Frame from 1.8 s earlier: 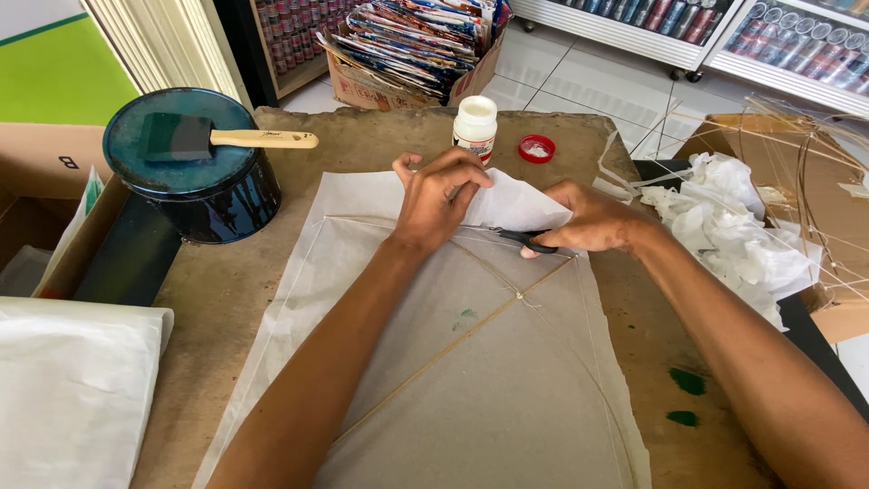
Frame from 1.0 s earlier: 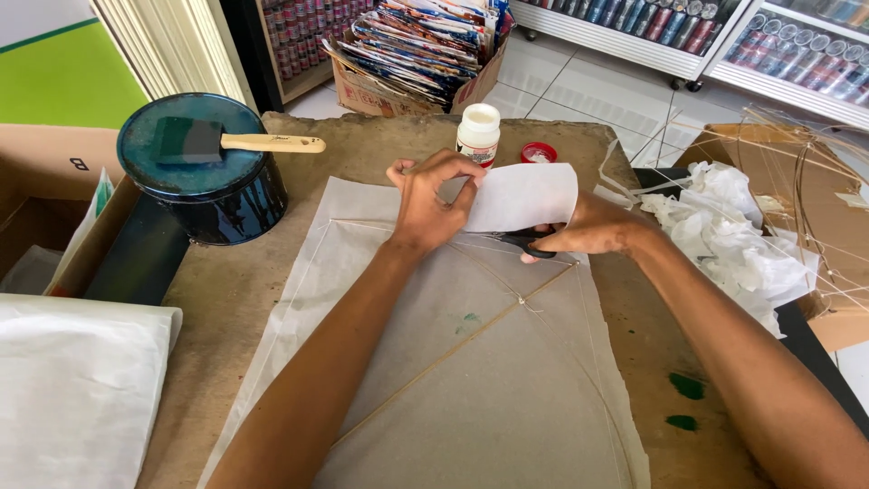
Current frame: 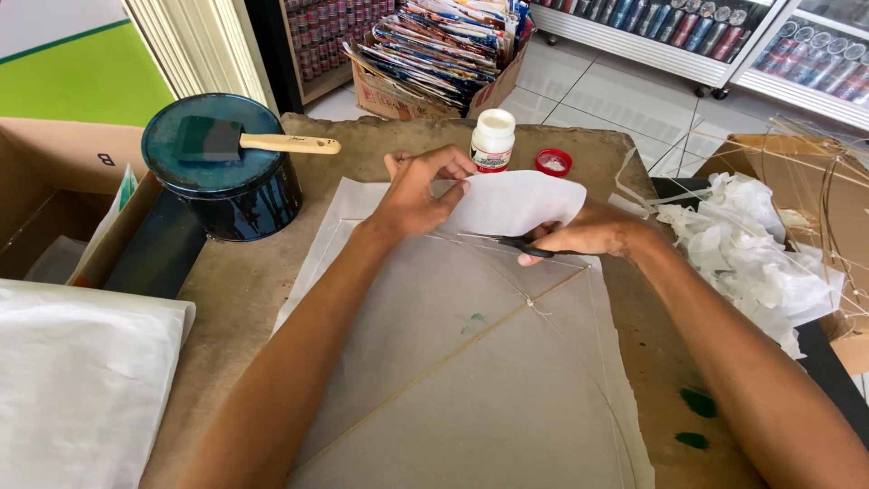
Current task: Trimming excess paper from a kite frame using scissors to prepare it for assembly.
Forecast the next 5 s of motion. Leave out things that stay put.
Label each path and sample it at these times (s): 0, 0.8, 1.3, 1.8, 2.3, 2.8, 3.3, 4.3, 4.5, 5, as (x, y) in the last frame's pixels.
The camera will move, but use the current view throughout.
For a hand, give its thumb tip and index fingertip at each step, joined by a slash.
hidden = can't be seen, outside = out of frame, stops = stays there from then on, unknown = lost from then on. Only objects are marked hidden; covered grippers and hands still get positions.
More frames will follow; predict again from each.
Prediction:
black-handled scissors: (516, 243) (514, 242) (517, 244) (515, 244) (515, 245) (511, 243) (509, 244) (501, 238) (531, 250) (538, 239)
left hand: (464, 187)/(472, 173) (466, 183)/(473, 170) (466, 183)/(472, 173) (464, 182)/(471, 176) (464, 183)/(471, 176) (464, 183)/(470, 176) (465, 182)/(470, 175) (418, 194)/(431, 177) (423, 190)/(436, 173) (430, 213)/(441, 180)
right hand: (520, 263)/(541, 253) (501, 261)/(515, 221) (516, 259)/(523, 234) (509, 260)/(513, 233) (509, 257)/(508, 234) (502, 255)/(500, 229) (496, 254)/(494, 233) (488, 264)/(514, 245) (504, 266)/(516, 242) (546, 264)/(557, 239)

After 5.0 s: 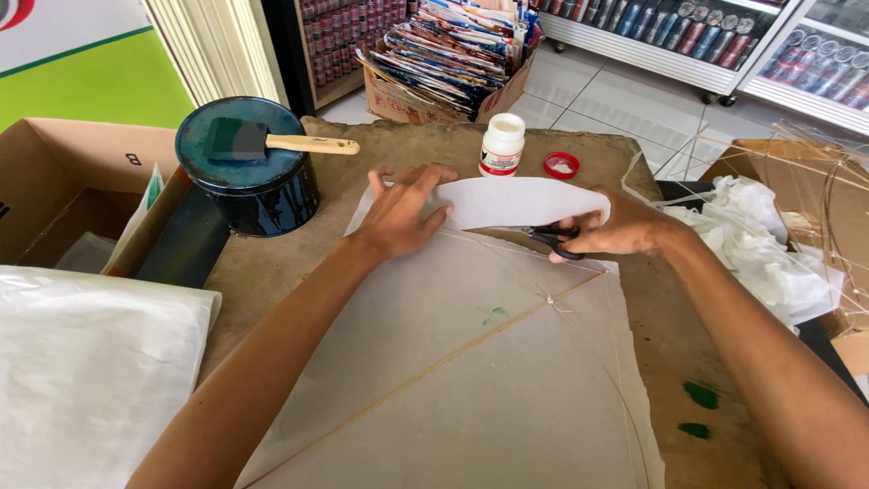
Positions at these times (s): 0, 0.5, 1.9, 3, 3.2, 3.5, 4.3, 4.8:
black-handled scissors: (546, 238) (628, 226) (481, 244) (494, 218) (494, 220) (505, 253) (532, 254) (519, 251)
white paper kite with bamboo frame: (443, 360) (452, 360) (465, 375) (469, 383) stops
left hand: (442, 211)/(453, 180) (438, 199)/(455, 187) (448, 239)/(448, 197) (433, 227)/(442, 189) (431, 235)/(440, 191) (433, 235)/(429, 217) (432, 238)/(445, 202) (431, 240)/(447, 203)
right hand: (554, 262)/(564, 238) (607, 248)/(596, 216) (498, 265)/(486, 240) (495, 242)/(500, 208) (497, 243)/(501, 209) (497, 270)/(494, 253) (537, 281)/(524, 254) (523, 272)/(509, 255)

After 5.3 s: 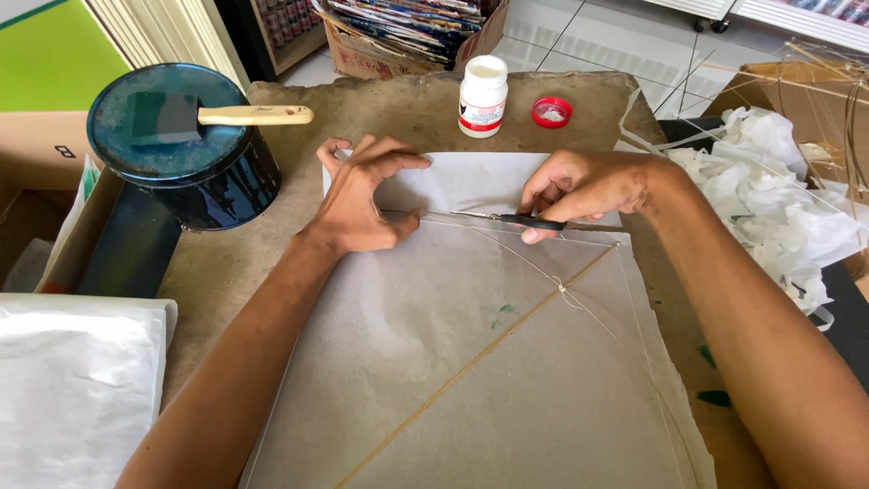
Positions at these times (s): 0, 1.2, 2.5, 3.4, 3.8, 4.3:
black-handled scissors: (516, 220) (490, 215) (481, 211) (474, 211) (468, 207) (465, 207)
left hand: (415, 217)/(431, 169) (412, 213)/(429, 164) (394, 198)/(421, 162) (396, 170)/(396, 141) (395, 170)/(396, 142) (392, 185)/(397, 149)
right hand: (525, 242)/(512, 229) (501, 239)/(486, 221) (492, 233)/(482, 219) (489, 230)/(477, 217) (482, 228)/(466, 215) (481, 230)/(463, 218)

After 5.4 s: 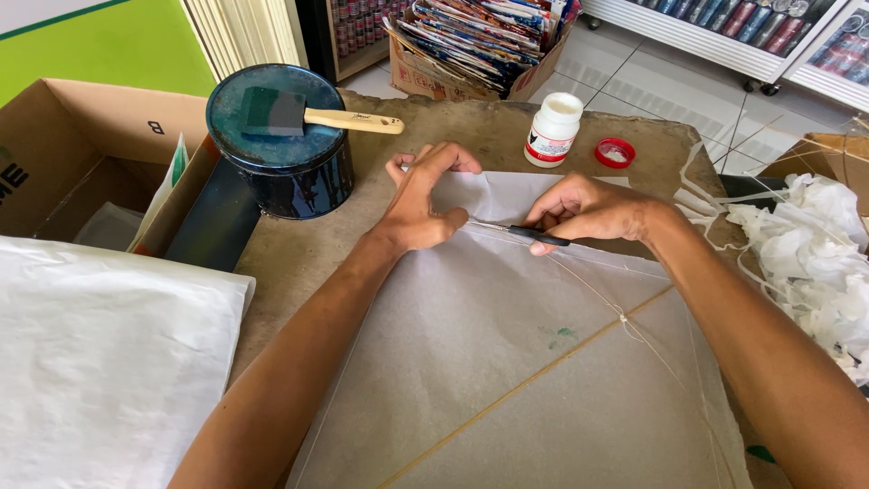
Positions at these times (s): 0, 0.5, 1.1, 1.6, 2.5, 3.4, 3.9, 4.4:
white paper kite with bamboo frame: (516, 386) (519, 383) (521, 382) (523, 382) (525, 390) (527, 387) (533, 390) (543, 390)
left hand: (456, 218)/(480, 175) (447, 201)/(482, 178) (444, 206)/(486, 174) (442, 199)/(486, 169) (437, 170)/(429, 141) (433, 198)/(424, 178) stops

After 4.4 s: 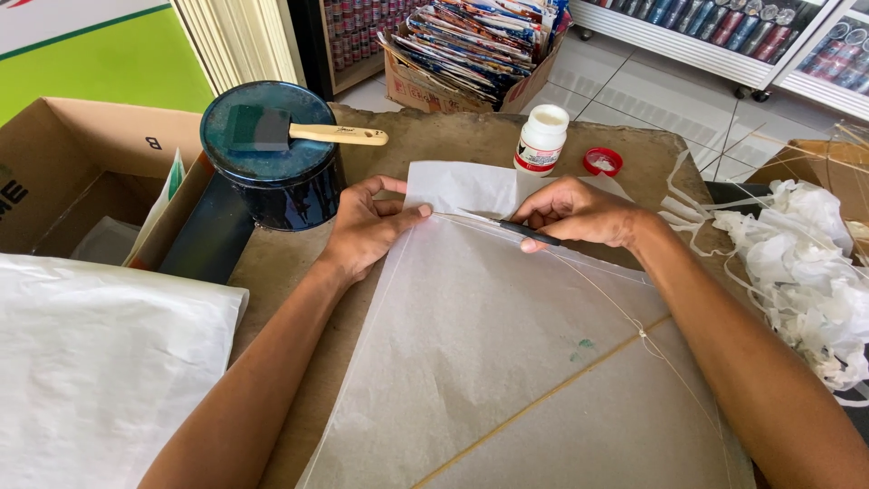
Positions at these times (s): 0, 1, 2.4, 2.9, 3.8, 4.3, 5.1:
black-handled scissors: (515, 228) (515, 228) (504, 225) (498, 225) (489, 223) (484, 220) (475, 217)
left hand: (430, 211)/(418, 192) (416, 202)/(410, 191) (419, 213)/(429, 181) stops
right hand: (521, 251)/(506, 231) (521, 248)/(506, 231) (512, 247)/(497, 230) (506, 247)/(492, 228) (496, 245)/(484, 227) (492, 243)/(480, 225) (482, 243)/(473, 225)

